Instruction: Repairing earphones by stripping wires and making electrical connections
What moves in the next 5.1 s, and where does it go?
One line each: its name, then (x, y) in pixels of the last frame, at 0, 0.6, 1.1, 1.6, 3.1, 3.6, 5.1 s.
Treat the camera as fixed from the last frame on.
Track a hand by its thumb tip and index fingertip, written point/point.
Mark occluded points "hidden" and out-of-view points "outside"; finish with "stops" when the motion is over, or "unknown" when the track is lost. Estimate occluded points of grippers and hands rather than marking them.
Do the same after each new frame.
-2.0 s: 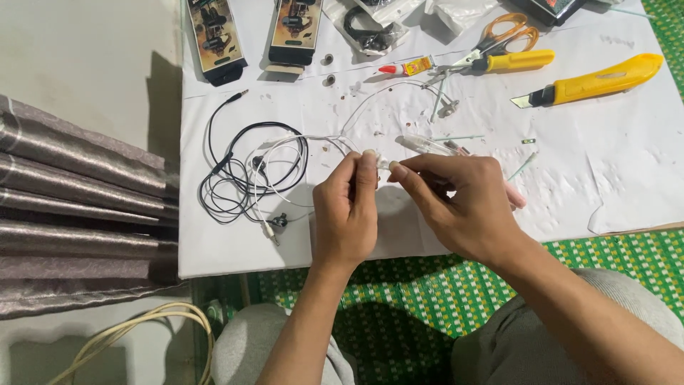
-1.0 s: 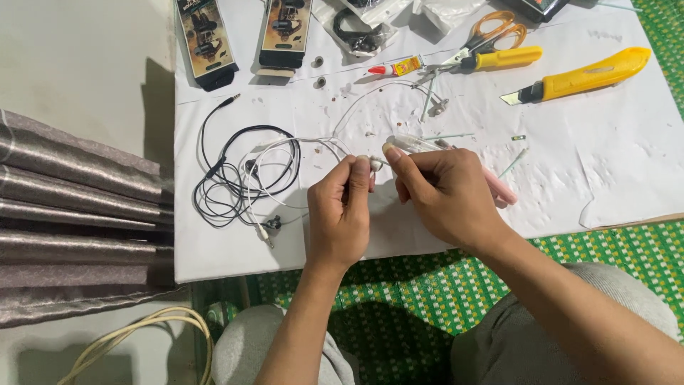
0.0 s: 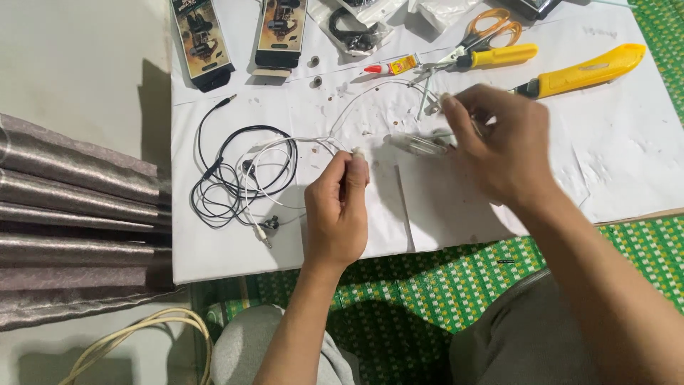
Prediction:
white wired earphones: (357, 155) (364, 164) (386, 170) (390, 183) (370, 162) (368, 164) (361, 166)
left hand: (356, 157)/(369, 188) (372, 175)/(361, 200) (398, 179)/(381, 178) (400, 193)/(393, 177) (379, 166)/(376, 156) (377, 166)/(376, 156) (374, 171)/(371, 157)
right hand: (448, 98)/(450, 117) (474, 164)/(479, 151) (479, 221)/(477, 202) (461, 166)/(453, 169) (394, 167)/(399, 178) (391, 169)/(398, 186) (398, 153)/(387, 155)

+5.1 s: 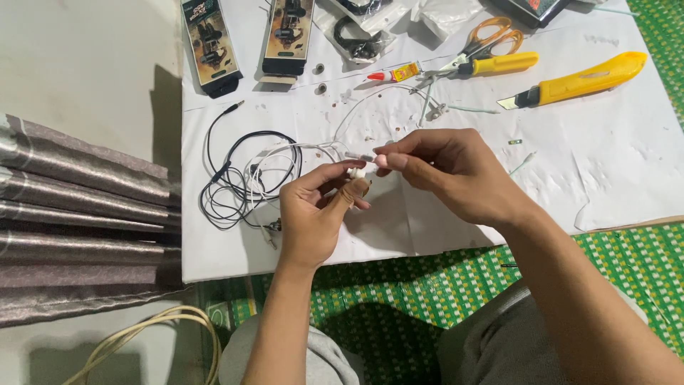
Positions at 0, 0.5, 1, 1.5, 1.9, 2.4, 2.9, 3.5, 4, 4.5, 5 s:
pink-handled blade tool: (382, 161) (392, 168) (391, 168) (390, 170) (390, 168) (388, 167) (386, 170) (383, 172) (370, 168) (371, 172) (375, 172)
left hand: (369, 179)/(366, 165) (372, 180)/(368, 173) (371, 178)/(365, 175) (370, 175)/(366, 167) (374, 179)/(369, 179) (371, 174)/(366, 169) (372, 177)/(365, 176) (372, 178)/(365, 173) (375, 182)/(366, 179) (379, 189)/(368, 184) (380, 190)/(371, 185)
right hand: (391, 161)/(381, 164) (389, 180)/(386, 168) (387, 183)/(380, 164) (382, 184)/(375, 169) (384, 178)/(377, 164) (386, 178)/(377, 164) (380, 182)/(378, 171) (379, 183)/(375, 173) (384, 172)/(377, 171) (388, 170)/(382, 185) (390, 173)/(382, 170)

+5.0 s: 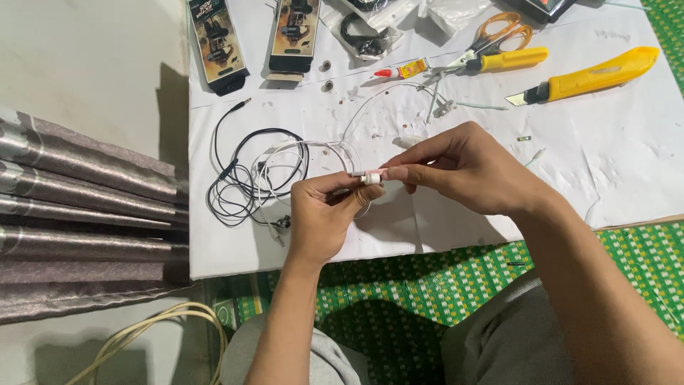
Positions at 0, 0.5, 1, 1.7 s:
white wired earphones: (371, 179) (368, 181) (357, 174) (352, 168)
left hand: (386, 190)/(376, 185) (383, 190)/(375, 184) (375, 182)/(371, 166) (366, 178)/(367, 159)
right hand: (396, 173)/(387, 170) (396, 169)/(389, 181) (386, 185)/(380, 174) (380, 179)/(376, 166)

